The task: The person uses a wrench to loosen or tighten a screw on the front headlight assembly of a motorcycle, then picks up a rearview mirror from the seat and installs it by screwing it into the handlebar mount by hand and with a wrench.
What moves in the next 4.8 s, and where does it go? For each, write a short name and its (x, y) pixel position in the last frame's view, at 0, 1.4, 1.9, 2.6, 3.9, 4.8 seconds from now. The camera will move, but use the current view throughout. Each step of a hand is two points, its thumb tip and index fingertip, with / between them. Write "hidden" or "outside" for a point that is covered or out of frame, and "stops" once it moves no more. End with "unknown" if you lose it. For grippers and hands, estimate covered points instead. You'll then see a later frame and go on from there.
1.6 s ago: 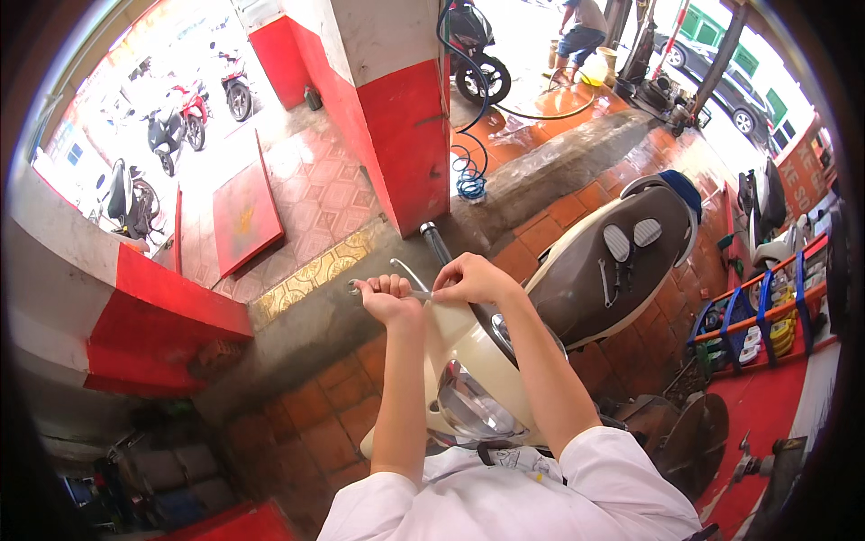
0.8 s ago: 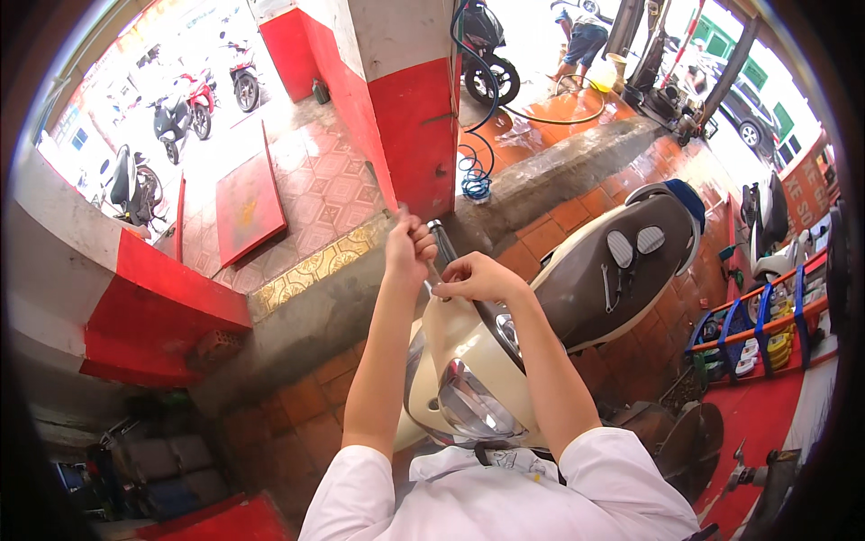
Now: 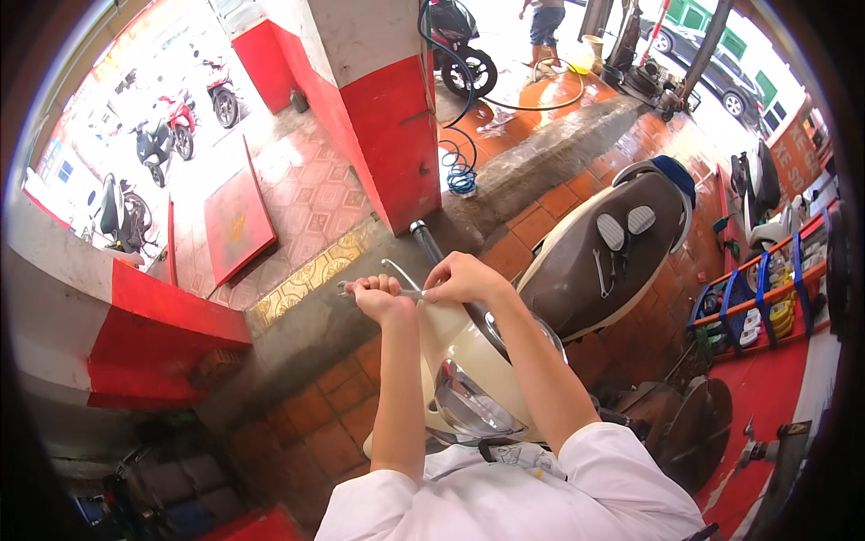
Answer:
large silver wrench: (384, 291) (393, 275) (390, 281) (404, 272) (392, 265) (432, 248)
left hand: (350, 282)/(365, 286) (364, 252)/(372, 260) (353, 265)/(371, 269) (378, 237)/(384, 245) (367, 236)/(373, 246) (439, 213)/(437, 225)
right hand: (431, 298)/(429, 291) (431, 298)/(434, 291) (431, 297)/(434, 289) (430, 297)/(439, 289) (424, 294)/(441, 292) (429, 295)/(447, 287)

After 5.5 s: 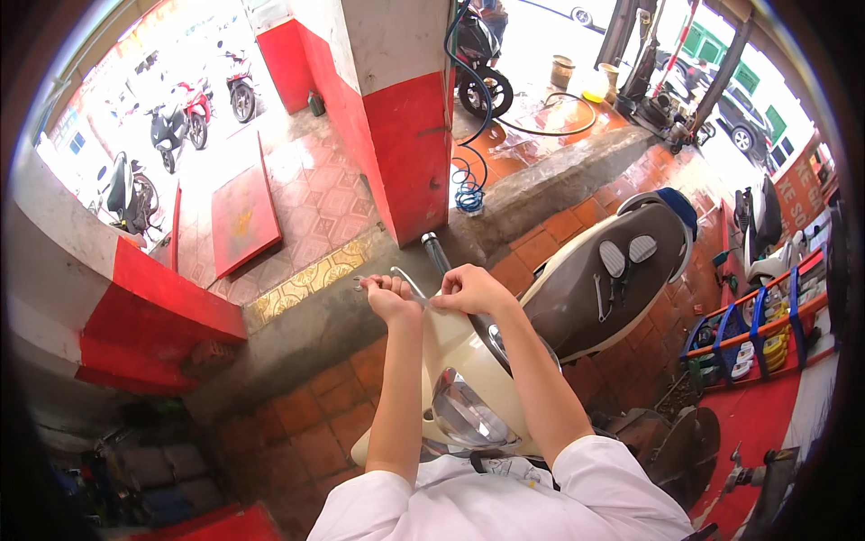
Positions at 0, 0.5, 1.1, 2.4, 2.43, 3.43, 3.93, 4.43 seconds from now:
large silver wrench: (396, 292) (438, 253) (395, 298) (394, 289) (395, 292) (404, 267) (399, 296) (450, 261)
left hand: (361, 276)/(378, 280) (434, 214)/(439, 229) (357, 288)/(376, 288) (365, 268)/(376, 273) (363, 273)/(375, 277) (384, 237)/(392, 244) (363, 275)/(379, 277) (457, 224)/(461, 239)
right hand: (435, 304)/(451, 299) (436, 284)/(449, 297) (434, 303)/(451, 302) (433, 307)/(452, 300) (434, 307)/(452, 300) (430, 307)/(451, 307) (436, 306)/(454, 302) (440, 308)/(458, 299)

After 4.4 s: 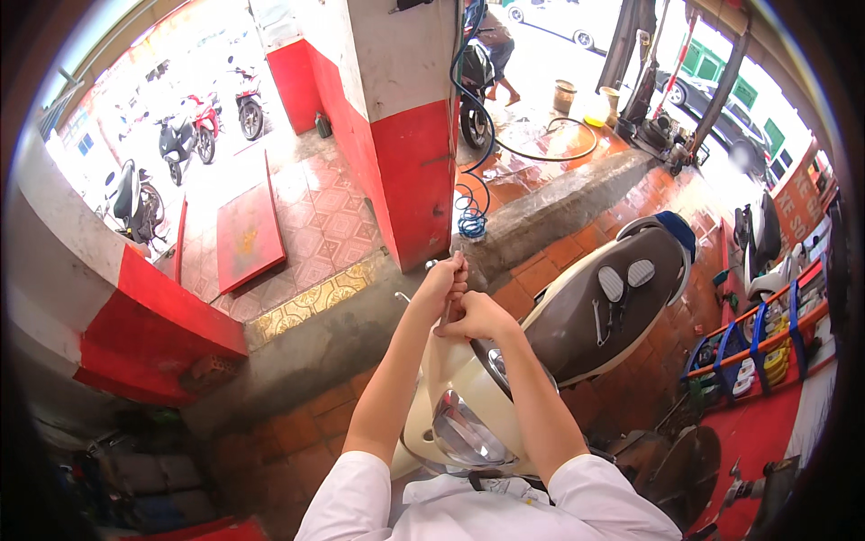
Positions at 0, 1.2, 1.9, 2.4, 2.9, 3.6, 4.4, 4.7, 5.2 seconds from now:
large silver wrench: (451, 288) (392, 318) (395, 324) (395, 333) (443, 286) (392, 313) (410, 300) (429, 274) (397, 325)
left hand: (459, 252)/(462, 267) (359, 305)/(371, 307) (359, 314)/(377, 315) (357, 327)/(375, 325) (452, 257)/(452, 268) (358, 294)/(371, 299) (397, 272)/(402, 278) (418, 249)/(423, 254) (359, 313)/(374, 316)
right hand: (441, 334)/(458, 325) (438, 330)/(457, 323) (440, 332)/(453, 326) (437, 326)/(451, 325) (465, 264)/(465, 294) (486, 252)/(481, 283) (453, 274)/(455, 300) (462, 268)/(457, 293) (450, 279)/(440, 309)

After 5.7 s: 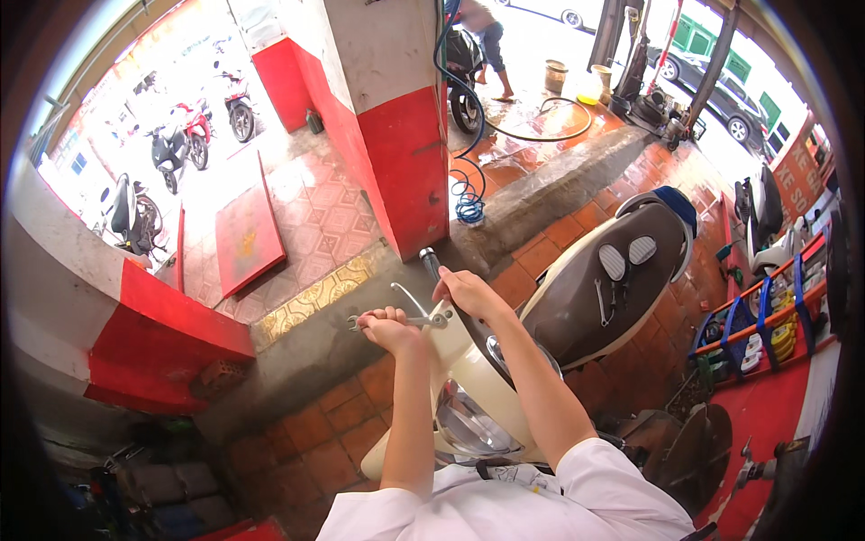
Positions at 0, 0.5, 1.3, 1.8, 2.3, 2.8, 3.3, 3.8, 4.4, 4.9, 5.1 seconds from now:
large silver wrench: (397, 322) (447, 279) (392, 316) (395, 318) (392, 315) (394, 324) (453, 273) (399, 293) (394, 322) (435, 274) (436, 275)
left hand: (359, 314)/(372, 315) (457, 245)/(462, 255) (352, 306)/(368, 304) (355, 313)/(371, 310) (357, 308)/(374, 306) (357, 320)/(372, 319) (458, 244)/(459, 253) (372, 271)/(382, 273) (358, 314)/(371, 315) (433, 240)/(440, 250) (435, 239)/(442, 250)
right hand: (443, 269)/(439, 300) (458, 254)/(460, 268) (442, 268)/(442, 294) (441, 270)/(443, 296) (440, 274)/(442, 297) (439, 318)/(440, 313) (440, 321)/(457, 306) (434, 317)/(438, 311) (436, 322)/(437, 314) (436, 325)/(455, 315) (432, 306)/(450, 308)

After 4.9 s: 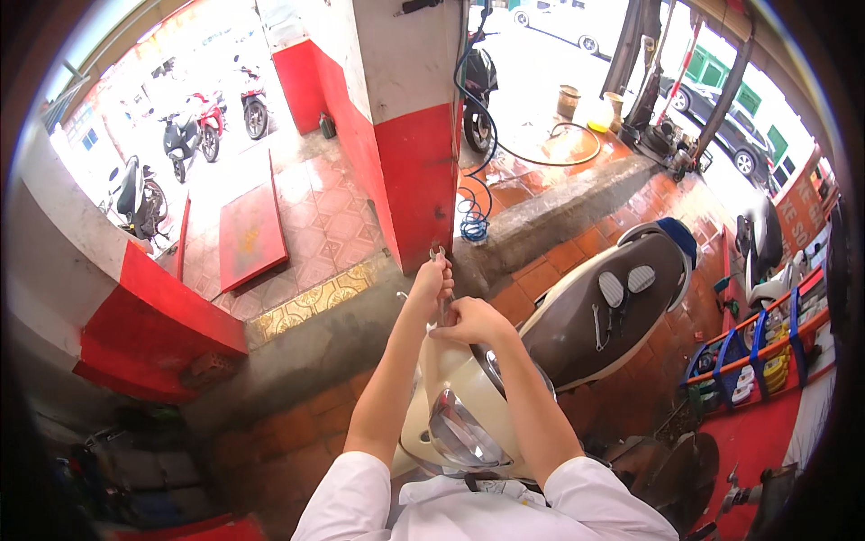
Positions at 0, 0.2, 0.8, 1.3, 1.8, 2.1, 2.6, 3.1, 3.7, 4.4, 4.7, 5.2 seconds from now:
large silver wrench: (441, 288) (440, 290) (438, 288) (443, 292) (445, 290) (446, 295) (443, 294) (436, 276) (445, 412) (671, 466) (659, 420) (653, 310)
left hand: (441, 255)/(447, 265) (443, 254)/(449, 266) (440, 255)/(453, 267) (426, 275)/(419, 279) (449, 281)/(455, 276) (447, 279)/(449, 277) (452, 279)/(454, 276) (417, 302)/(414, 290) (421, 393)/(423, 388) (528, 457)/(529, 452) (559, 433)/(556, 430) (627, 399)/(624, 395)
right hand: (438, 338)/(456, 329) (436, 320)/(453, 322) (452, 252)/(441, 258) (440, 244)/(437, 253) (437, 248)/(451, 261) (433, 254)/(449, 261) (438, 255)/(449, 262) (434, 234)/(422, 241) (484, 411)/(476, 407) (646, 472)/(641, 461) (635, 424)/(634, 415) (643, 320)/(644, 314)

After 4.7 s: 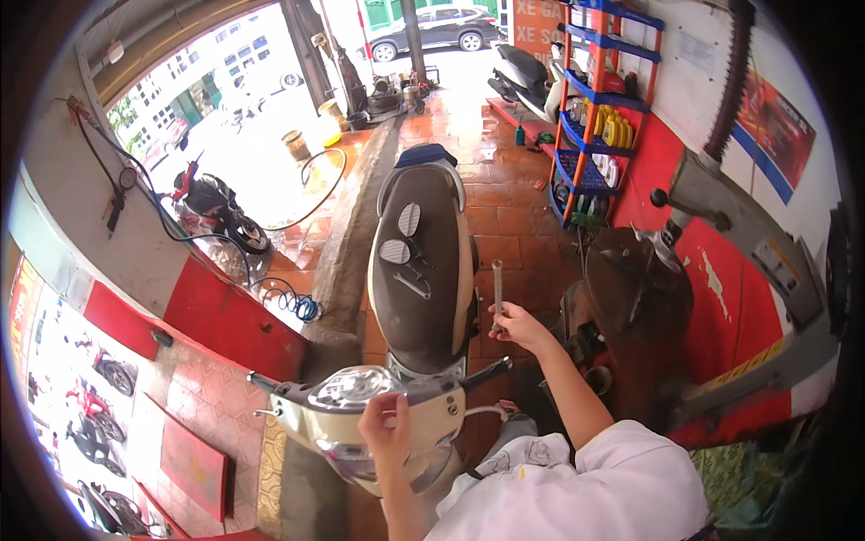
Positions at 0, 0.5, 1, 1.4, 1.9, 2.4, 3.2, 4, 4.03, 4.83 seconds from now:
large silver wrench: (497, 296) (439, 228) (425, 202) stops
small silver wrench: (411, 287) (411, 287) (411, 287) (411, 287) (412, 297) (394, 291) (416, 284) (444, 411) (449, 414) (523, 420)
rearview mirror with black stem: (397, 254) (397, 254) (397, 254) (397, 254) (397, 254) (397, 254) (375, 258) (380, 436) (382, 434) (408, 428)
left hand: (400, 398)/(398, 398) (446, 316)/(442, 317) (437, 295)/(433, 296) (447, 304)/(444, 305) (442, 312)/(439, 313) (445, 314)/(441, 314) (441, 332)/(436, 332) (427, 421)/(412, 398) (430, 422)/(415, 399) (415, 421)/(422, 412)
right hand: (494, 316)/(487, 311) (444, 240)/(442, 236) (438, 225)/(435, 218) (411, 292)/(416, 289) (410, 299)/(409, 296) (396, 294)/(398, 293) (401, 279)/(403, 279) (436, 412)/(422, 403) (442, 411)/(429, 403) (505, 399)/(485, 408)

